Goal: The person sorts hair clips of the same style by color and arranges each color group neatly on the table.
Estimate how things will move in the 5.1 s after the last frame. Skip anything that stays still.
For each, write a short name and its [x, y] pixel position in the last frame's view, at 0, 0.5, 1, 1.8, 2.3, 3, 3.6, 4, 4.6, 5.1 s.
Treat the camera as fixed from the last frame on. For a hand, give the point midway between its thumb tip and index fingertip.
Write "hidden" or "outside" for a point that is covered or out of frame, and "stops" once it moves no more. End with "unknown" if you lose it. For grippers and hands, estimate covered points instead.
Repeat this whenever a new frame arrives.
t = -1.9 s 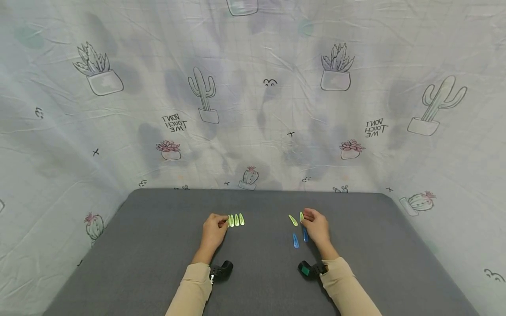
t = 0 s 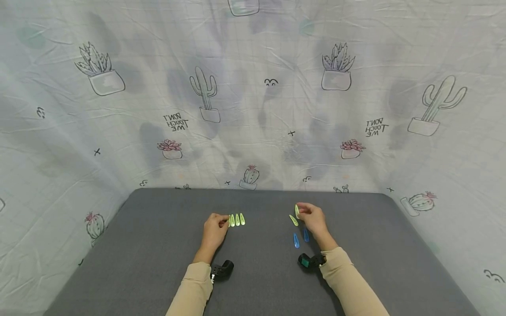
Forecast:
green hair clip: [297, 212] [290, 211] [280, 212] [257, 216] [250, 217] stops
right hand: [296, 211] [289, 210] [279, 211] [255, 216] [248, 217] [245, 216] [246, 216] [247, 215] [251, 216] [265, 215]

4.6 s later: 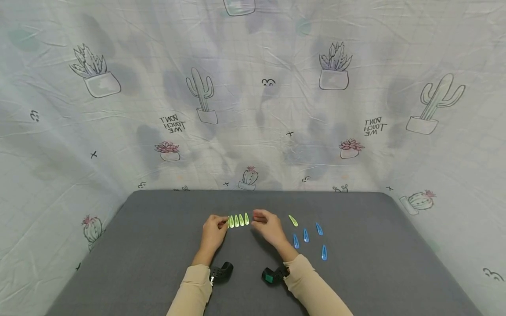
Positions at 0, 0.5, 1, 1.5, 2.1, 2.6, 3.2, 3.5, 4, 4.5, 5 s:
green hair clip: [293, 221] [293, 221] [293, 221] [293, 221] [293, 221] [292, 218] [292, 219] [292, 218] [290, 217] [282, 216] [273, 218]
right hand: [250, 218] [264, 216] [283, 215] [291, 215] [292, 218] [289, 218] [291, 219] [291, 217] [288, 217] [281, 216] [270, 217]

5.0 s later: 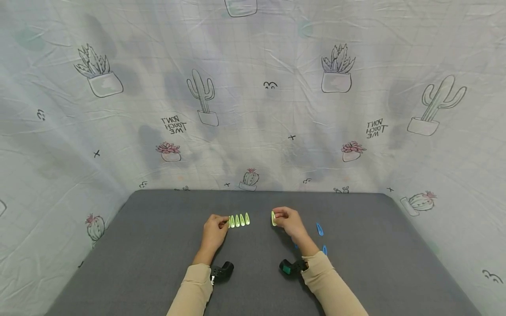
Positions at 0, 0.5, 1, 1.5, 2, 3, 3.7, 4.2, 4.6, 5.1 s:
green hair clip: [274, 219] [263, 220] [255, 219] stops
left hand: [226, 223] [225, 223] [225, 222] [226, 222] [226, 222] [225, 222] [227, 218] [259, 226] [287, 235] [295, 239]
right hand: [271, 217] [261, 218] [252, 217] [250, 216] [250, 216] [252, 216] [281, 223] [315, 235] [325, 245] [324, 250]

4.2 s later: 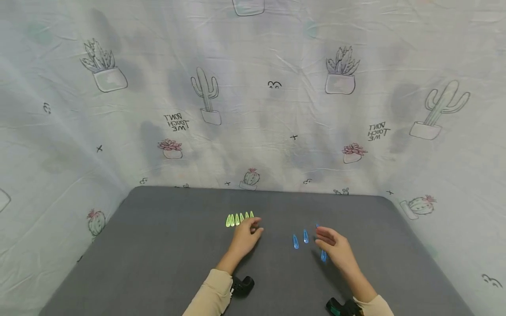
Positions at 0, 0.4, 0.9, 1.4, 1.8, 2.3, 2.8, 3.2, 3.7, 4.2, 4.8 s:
blue hair clip: [296, 241] [296, 241] [297, 241] [296, 241] [295, 240] [291, 242] [273, 239] [252, 235] [234, 234] [228, 235] [229, 235]
left hand: [259, 225] [287, 235] [295, 240] [294, 240] [293, 240] [289, 240] [269, 238] [248, 235] [228, 233] [223, 234] [225, 235]
right hand: [315, 236] [325, 245] [324, 251] stops

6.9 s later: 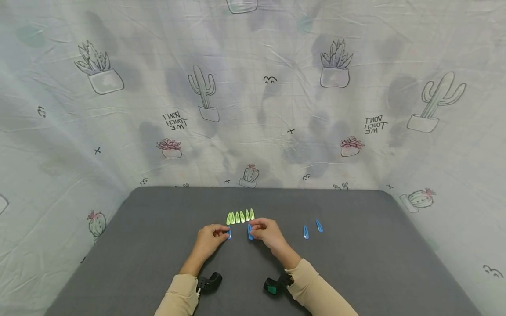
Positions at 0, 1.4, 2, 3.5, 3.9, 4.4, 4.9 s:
blue hair clip: [250, 232] [233, 232] stops
right hand: [247, 230] [230, 230] [241, 227] [315, 219] [318, 221] stops

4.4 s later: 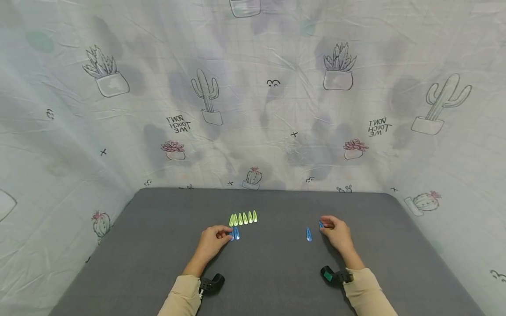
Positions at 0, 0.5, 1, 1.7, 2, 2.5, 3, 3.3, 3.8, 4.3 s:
blue hair clip: [322, 226] [322, 228] [319, 228] [291, 229] [278, 229] [257, 231] [245, 233] stops
right hand: [321, 224] [321, 227] [318, 225] [290, 226] [276, 228] [256, 229] [242, 232] stops

